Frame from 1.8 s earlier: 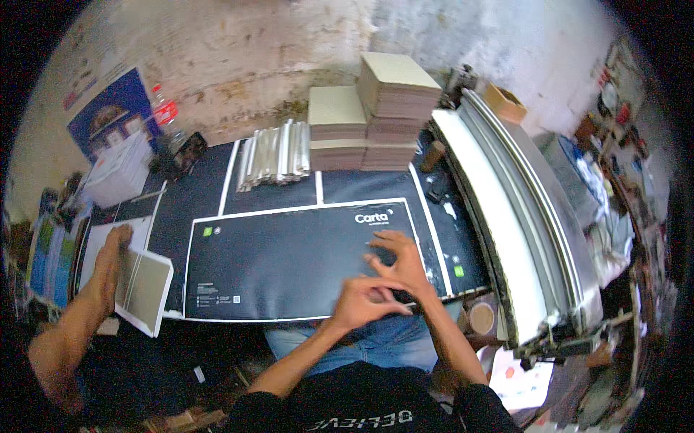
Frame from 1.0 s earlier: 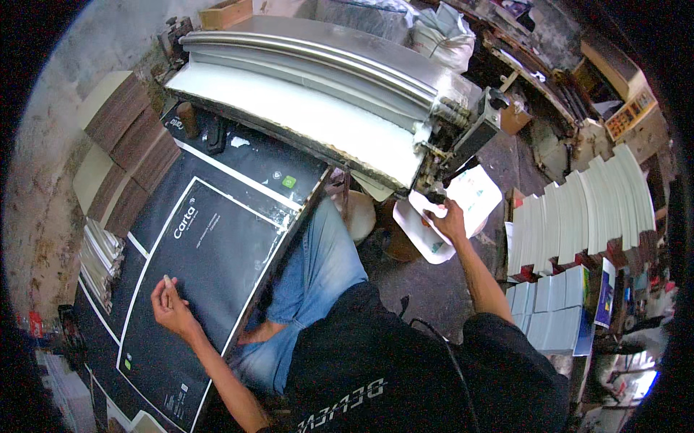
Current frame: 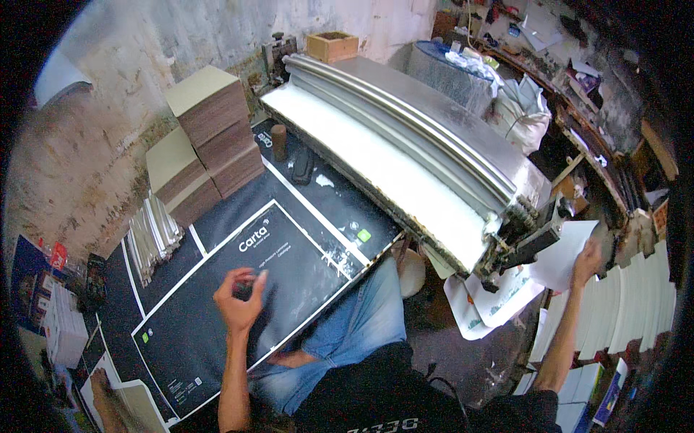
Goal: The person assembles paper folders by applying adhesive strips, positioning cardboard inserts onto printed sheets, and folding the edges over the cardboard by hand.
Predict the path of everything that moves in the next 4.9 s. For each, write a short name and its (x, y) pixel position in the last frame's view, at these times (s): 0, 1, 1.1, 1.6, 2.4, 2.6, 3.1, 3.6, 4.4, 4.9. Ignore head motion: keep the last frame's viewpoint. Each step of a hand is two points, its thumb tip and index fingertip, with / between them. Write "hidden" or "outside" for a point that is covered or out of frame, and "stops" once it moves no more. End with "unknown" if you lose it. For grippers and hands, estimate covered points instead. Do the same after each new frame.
white printed cover sheet: (551, 260) (452, 108) (453, 108) (454, 110) (447, 114) (445, 115) (439, 114) (379, 133) (259, 296) (259, 291)
left hand: (262, 275)/(250, 270) (375, 121)/(377, 144) (381, 138)/(379, 160) (356, 229)/(349, 216) (404, 152)/(405, 130) (405, 149)/(409, 136) (400, 148)/(405, 137) (334, 157)/(328, 139) (174, 315)/(153, 293) (246, 342)/(232, 308)
right hand: (589, 242)/(592, 239) (425, 113)/(424, 104) (428, 111)/(428, 102) (435, 105)/(445, 97) unknown

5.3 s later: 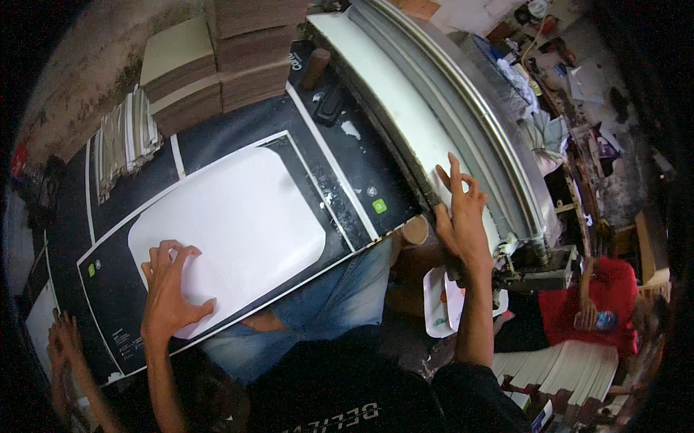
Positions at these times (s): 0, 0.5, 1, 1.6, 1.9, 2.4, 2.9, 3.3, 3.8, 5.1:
white printed cover sheet: (230, 235) (218, 243) (199, 257) stops
grey cardboard panel: (176, 49) (176, 49) (176, 49) (146, 52) (88, 237) (165, 260) (180, 264) (183, 264) (182, 264) (188, 263)
left hand: (208, 310)/(195, 257) (208, 299)/(194, 257) (139, 286)/(137, 291) (132, 277)/(134, 283) (110, 258)/(81, 246) (168, 283)/(134, 268) (201, 302)/(150, 272) (204, 301)/(152, 273) (205, 304)/(150, 276) (208, 243)/(182, 214)
right hand: (442, 208)/(455, 154) (412, 198)/(413, 157) (188, 91)/(183, 69) (201, 50)/(183, 45) (107, 151)/(78, 146) (209, 261)/(216, 249) (220, 262)/(224, 244) (224, 261)/(226, 244) (223, 263)/(226, 243) (228, 258)/(227, 244)

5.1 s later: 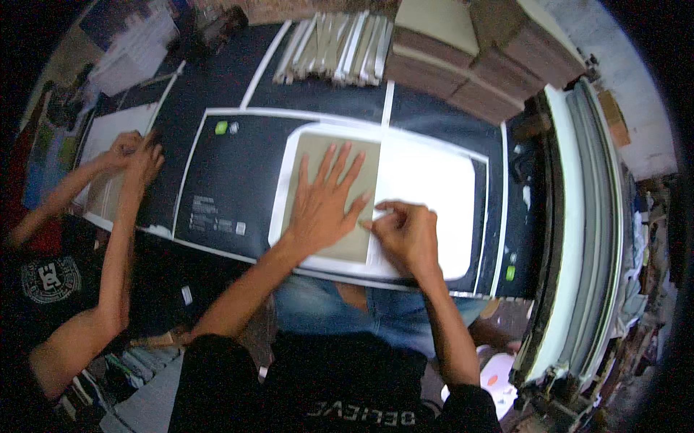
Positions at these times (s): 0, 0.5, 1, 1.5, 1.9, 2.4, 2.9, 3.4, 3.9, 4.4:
grey cardboard panel: (436, 23) (436, 23) (436, 23) (436, 23) (436, 23) (436, 23) (435, 17) (392, 22) (289, 106) (370, 205)
right hand: (375, 222)/(381, 209) (370, 222)/(381, 210) (370, 222)/(380, 210) (363, 250)/(382, 176) (402, 136)/(396, 122) (454, 52)/(441, 36) (442, 47)/(434, 29) (449, 79)/(459, 68) (446, 115)/(417, 121) (443, 220)/(423, 226)

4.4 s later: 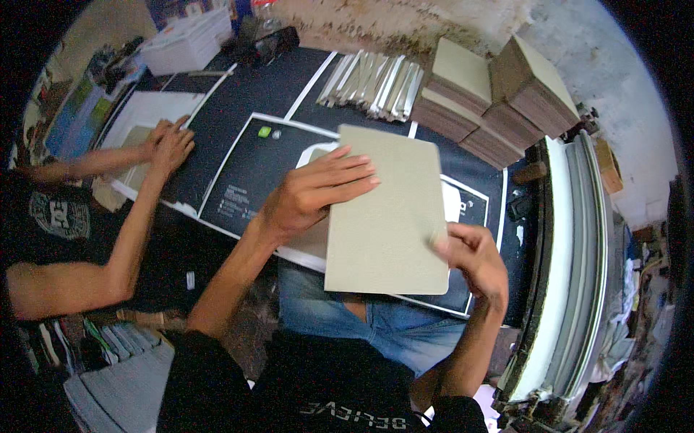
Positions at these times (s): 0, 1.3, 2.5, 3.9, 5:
grey cardboard panel: (388, 211) (414, 230) (411, 230) (407, 231) (419, 229)
left hand: (346, 186)/(371, 166) (376, 268)/(383, 217) (370, 267)/(391, 192) (363, 260)/(385, 190) (388, 260)/(412, 225)
right hand: (445, 232)/(427, 238) (439, 271)/(448, 270) (424, 267)/(449, 229) (416, 275)/(433, 209) (526, 335)/(567, 316)

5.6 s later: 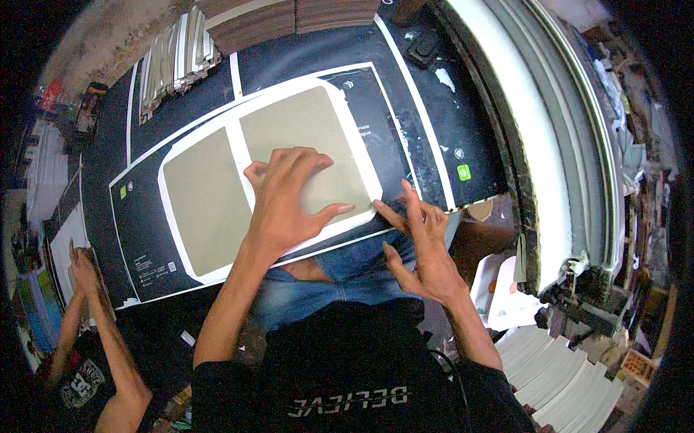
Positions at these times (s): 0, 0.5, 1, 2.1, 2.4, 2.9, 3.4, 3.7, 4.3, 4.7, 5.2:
white printed cover sheet: (258, 179) (258, 179) (258, 179) (258, 179) (258, 179) (258, 179) (258, 179) (256, 179) (265, 133) stops
left hand: (344, 210)/(328, 163) (346, 210)/(330, 164) (291, 200)/(278, 168) (217, 236)/(192, 199) (220, 243)/(197, 208) (216, 250)/(192, 210) (295, 196)/(278, 149) (293, 193)/(278, 149) (294, 137)/(281, 97) (169, 224)/(154, 202) (237, 300)/(214, 268)
right hand: (391, 251)/(405, 186) (392, 250)/(392, 194) (371, 275)/(352, 229) (223, 239)/(185, 208) (191, 185)/(171, 156) (236, 178)/(201, 130) (348, 127)/(331, 89) (362, 102)/(352, 58) (401, 193)/(419, 149) (375, 259)/(384, 207) (479, 207)/(480, 203)

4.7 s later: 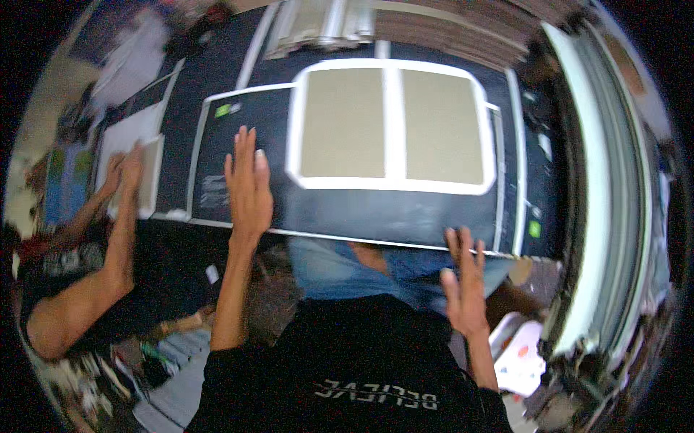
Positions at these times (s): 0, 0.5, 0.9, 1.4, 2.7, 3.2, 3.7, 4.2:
narrow spine strip: hidden hidden hidden hidden hidden (276, 30) (441, 146) (436, 186)
left hand: (261, 161)/(251, 135) (294, 260)/(284, 222) (352, 210)/(345, 223) (454, 216)/(462, 196) (301, 35)/(292, 33) (291, 36)/(279, 42) (380, 209)/(390, 203) (379, 167)/(381, 139)
right hand: (442, 270)/(463, 229) (525, 263)/(526, 261) (536, 278)/(541, 259) (498, 156)/(510, 133) (439, 175)/(446, 158) (442, 161)/(445, 169) (403, 197)/(397, 186) (427, 220)/(428, 219)

